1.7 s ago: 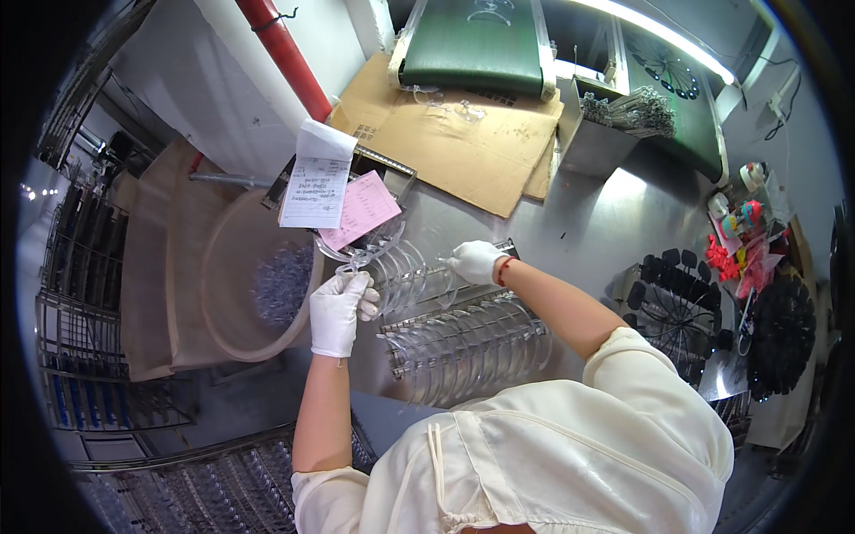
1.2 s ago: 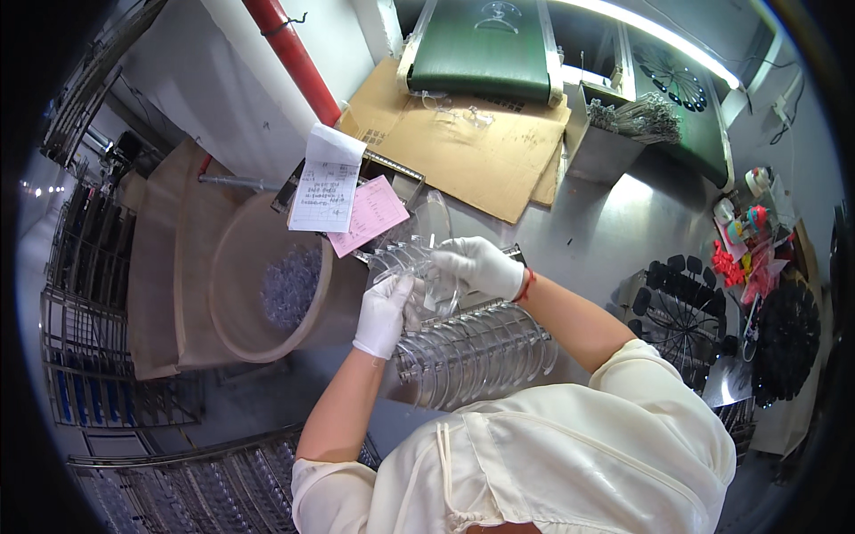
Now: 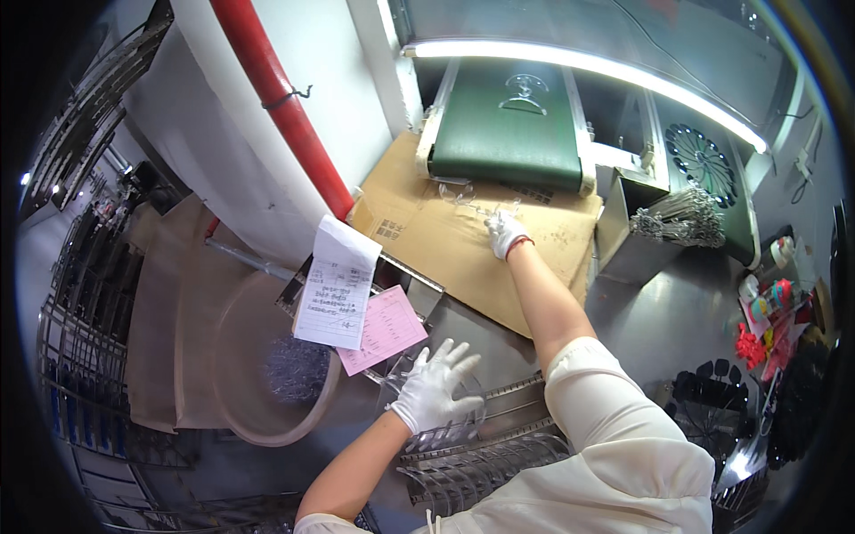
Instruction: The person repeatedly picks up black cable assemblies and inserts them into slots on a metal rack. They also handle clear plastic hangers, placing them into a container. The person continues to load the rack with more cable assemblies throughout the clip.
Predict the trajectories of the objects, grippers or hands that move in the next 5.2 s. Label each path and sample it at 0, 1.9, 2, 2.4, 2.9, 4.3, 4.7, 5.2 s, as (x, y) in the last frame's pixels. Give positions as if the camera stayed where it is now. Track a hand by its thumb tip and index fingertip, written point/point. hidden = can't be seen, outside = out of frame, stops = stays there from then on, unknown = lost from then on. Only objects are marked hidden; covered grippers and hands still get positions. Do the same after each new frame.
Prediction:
black spoked wheel of plastic pieces: (708, 414) (708, 414) (708, 414) (708, 414) (696, 424) (703, 254) (726, 405) (764, 436)
black spoked wheel of plastic pieces: (701, 166) (701, 166) (701, 166) (701, 166) (701, 166) (737, 254) (741, 406) (786, 450)
clear curved plastic lens: (481, 207) (511, 345) (506, 347) hidden hidden hidden hidden hidden
left hand: (476, 396)/(470, 355) (249, 339)/(278, 324) (251, 338)/(279, 323) (432, 349)/(420, 304) (486, 358)/(488, 325) (583, 487)/(572, 466) (713, 410)/(713, 392) (755, 468)/(779, 424)
right hand: (499, 205)/(482, 216) (505, 352)/(506, 355) (503, 354)/(506, 357) (490, 351)/(503, 355) (687, 448)/(686, 450) (707, 281)/(713, 269) (716, 447)/(729, 422) (767, 431)/(757, 441)

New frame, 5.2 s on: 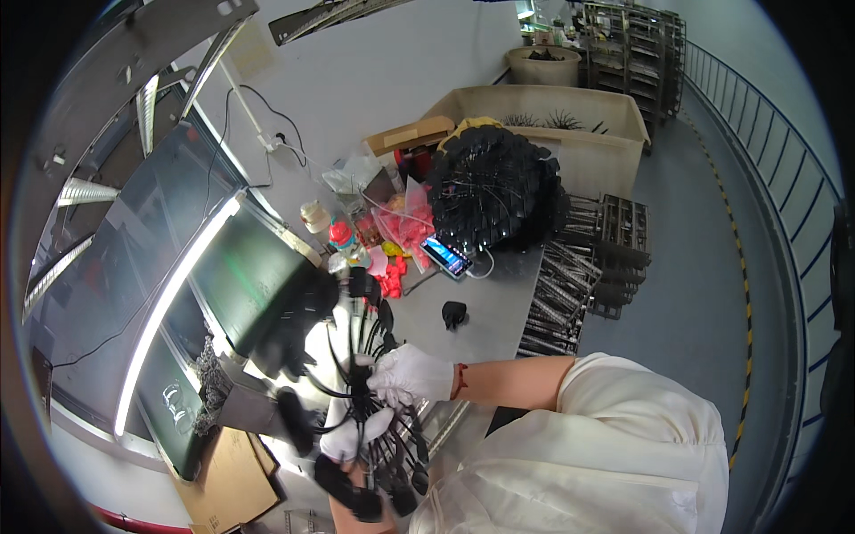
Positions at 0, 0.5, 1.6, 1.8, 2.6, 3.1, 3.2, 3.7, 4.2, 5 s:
black spoked wheel of plastic pieces: (358, 394) (332, 362) (311, 445) (307, 458) (345, 484) (313, 495) (319, 477) (320, 488) (289, 479) (306, 491)
black spoked wheel of plastic pieces: (358, 387) (332, 357) (307, 439) (299, 449) (345, 484) (317, 494) (319, 477) (324, 487) (294, 478) (307, 491)
left hand: (392, 411)/(365, 359) (334, 360)/(314, 335) (342, 455)/(323, 422) (334, 463)/(313, 433) (359, 498)/(336, 462) (342, 525)/(315, 465) (361, 514)/(324, 459) (346, 514)/(333, 458) (313, 526)/(296, 472) (337, 501)/(325, 454)
right hand: (364, 381)/(378, 389) (460, 195)/(466, 186) (321, 414)/(321, 422) (314, 436)/(311, 439) (427, 418)/(430, 422) (313, 389)/(278, 386) (335, 399)/(316, 402) (312, 384)/(277, 384) (382, 374)/(362, 377) (326, 401)/(300, 415)

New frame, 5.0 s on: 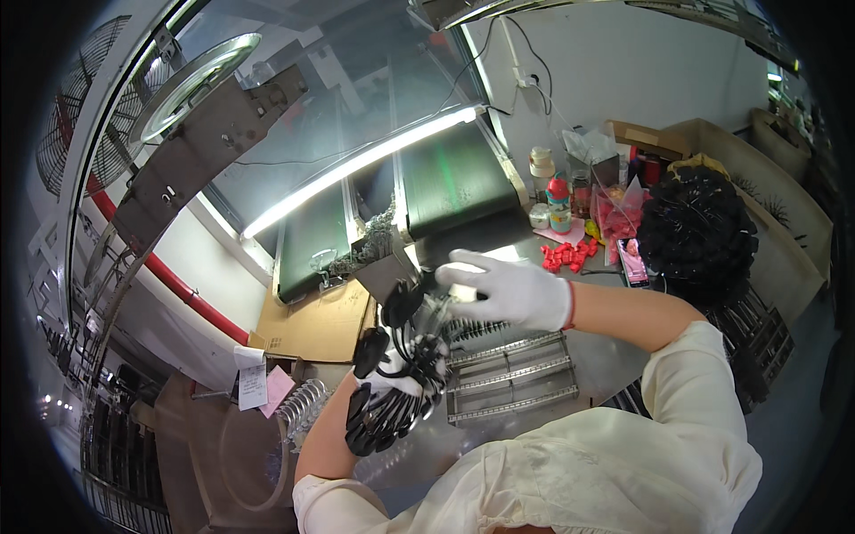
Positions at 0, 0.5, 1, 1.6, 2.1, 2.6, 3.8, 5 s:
black spoked wheel of plastic pieces: (403, 363) (395, 355) (434, 340) (371, 357) (438, 342) (418, 348) (450, 340) (506, 312)
black spoked wheel of plastic pieces: (406, 363) (395, 355) (434, 340) (372, 355) (441, 337) (421, 342) (450, 340) (506, 312)
stack of black lenses: hidden hidden hidden hidden hidden (462, 341) hidden (516, 397)
left hand: (421, 387)/(442, 347) (419, 372)/(419, 329) (449, 350)/(432, 300) (379, 367)/(370, 337) (430, 336)/(434, 298) (433, 323)/(435, 302) (483, 331)/(450, 291) (504, 333)/(521, 284)
right hand: (486, 305)/(459, 301) (533, 348)/(515, 346) (493, 323)/(478, 314) (568, 307)/(577, 289) (468, 329)/(458, 307) (459, 352)/(457, 330) (479, 379)/(472, 372) (509, 387)/(490, 384)

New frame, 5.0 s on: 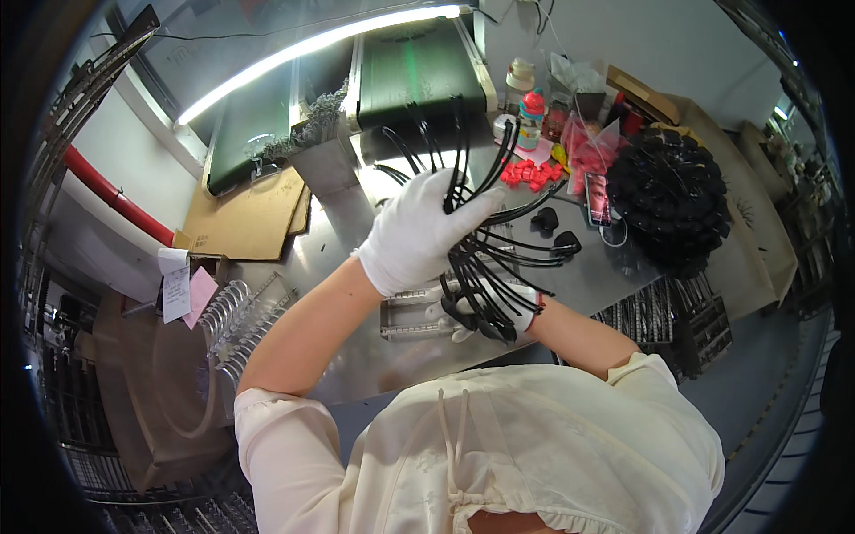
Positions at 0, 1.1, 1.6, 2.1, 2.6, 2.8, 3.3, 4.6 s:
black spoked wheel of plastic pieces: (468, 214) (663, 30) hidden hidden hidden hidden hidden hidden
black spoked wheel of plastic pieces: (468, 214) (663, 30) hidden hidden hidden hidden hidden hidden
stack of black lenses: (461, 318) (508, 326) (463, 325) (424, 323) (424, 321) (425, 328) (412, 257) (439, 251)
left hand: (460, 240)/(493, 184) (574, 87)/(563, 78) (455, 335)/(465, 335) (439, 347)/(458, 359) (439, 344)/(455, 353) (432, 354)/(447, 341) (396, 312)/(406, 305) (401, 322)/(406, 309)
right hand: (456, 306)/(432, 299) (485, 307)/(484, 303) (461, 332)/(463, 312) (411, 339)/(405, 330) (424, 340)/(415, 311) (431, 352)/(421, 313) (437, 274)/(418, 244) (456, 278)/(446, 251)

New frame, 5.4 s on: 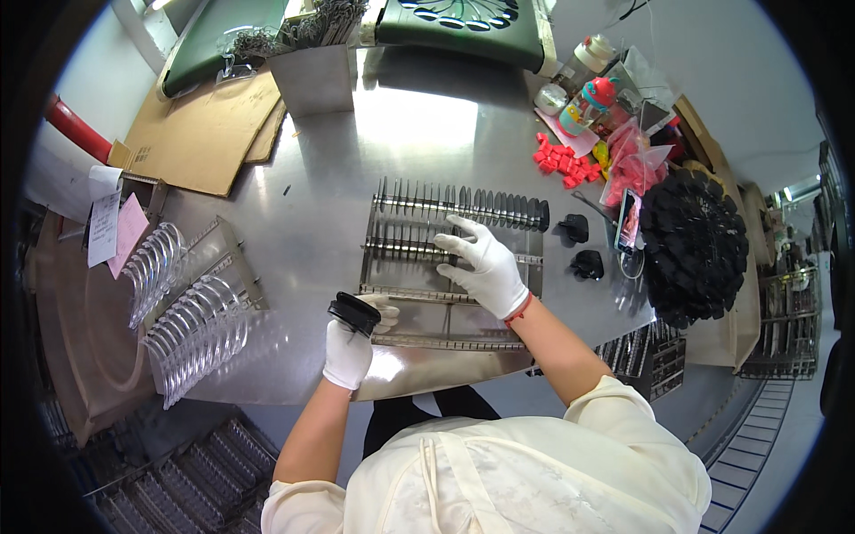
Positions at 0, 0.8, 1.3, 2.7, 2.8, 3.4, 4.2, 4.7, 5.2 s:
stack of black lenses: (454, 251) (417, 242) stops
stack of black lenses: (354, 314) (366, 315) (463, 335) (503, 257) (501, 256) (510, 257) (538, 255) (513, 264) (496, 254)
left hand: (374, 310)/(384, 300) (390, 312)/(405, 308) (466, 351)/(477, 347) (420, 315)/(430, 311) (418, 315)/(428, 311) (392, 316)/(402, 311) (495, 289)/(499, 243) (425, 275)/(422, 221) (262, 212)/(274, 203)
right hand: (444, 271)/(440, 242) (457, 284)/(448, 230) (461, 353)/(453, 307) (491, 274)/(485, 254) (488, 274)/(482, 254) (495, 282)/(489, 259) (528, 278)/(533, 235) (493, 283)/(508, 243) (482, 276)/(492, 229)

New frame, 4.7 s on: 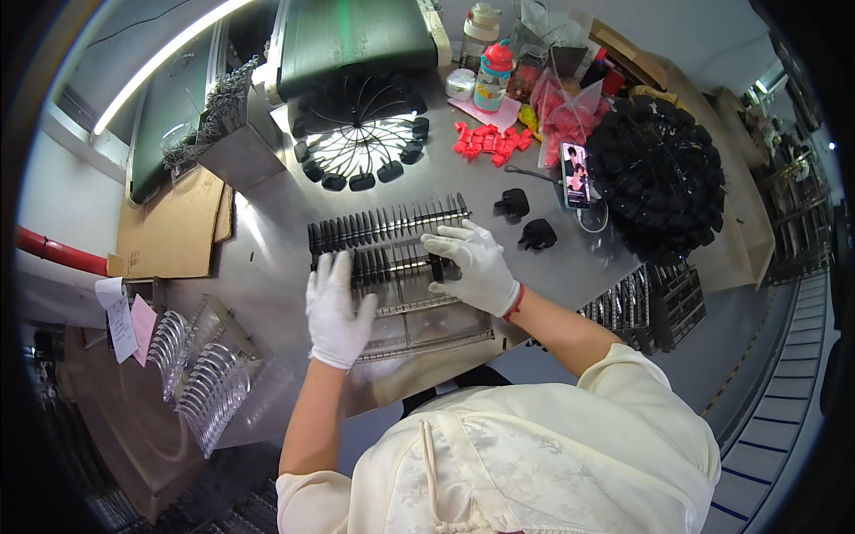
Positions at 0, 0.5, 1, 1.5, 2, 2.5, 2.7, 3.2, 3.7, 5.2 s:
slotted metal rack: (398, 283) (398, 283) (398, 283) (397, 272) (404, 286) (434, 304) (437, 309) (432, 301) (426, 296) (428, 310)
thin metal rod: hidden hidden hidden (179, 131) (206, 202) (250, 281) (274, 276) (294, 287) (330, 283) (290, 293)
stack of black lenses: (363, 267) (363, 267) (363, 267) (351, 241) (357, 259) (380, 280) (385, 285) (379, 276) (380, 270) (379, 280)
stack of black lenses: (438, 264) (429, 258) (430, 256) (441, 233) (447, 247) (479, 265) (482, 266) (477, 259) (475, 250) (473, 264)
left hand: (369, 297)/(346, 254) (236, 282)/(245, 271) (205, 143)/(187, 136) (180, 125)/(178, 126) (172, 284)/(168, 280) (233, 275)/(246, 276) (243, 263)/(255, 265) (270, 283)/(283, 286) (330, 272)/(342, 288) (236, 294)/(246, 292)
right hand: (435, 285)/(431, 246) (429, 280)/(422, 235) (415, 314)/(417, 259) (406, 327)/(439, 322) (420, 352)/(446, 345) (452, 365)/(475, 364) (466, 365)/(483, 365) (460, 346)/(486, 354) (452, 342)/(470, 342) (458, 357)/(484, 362)

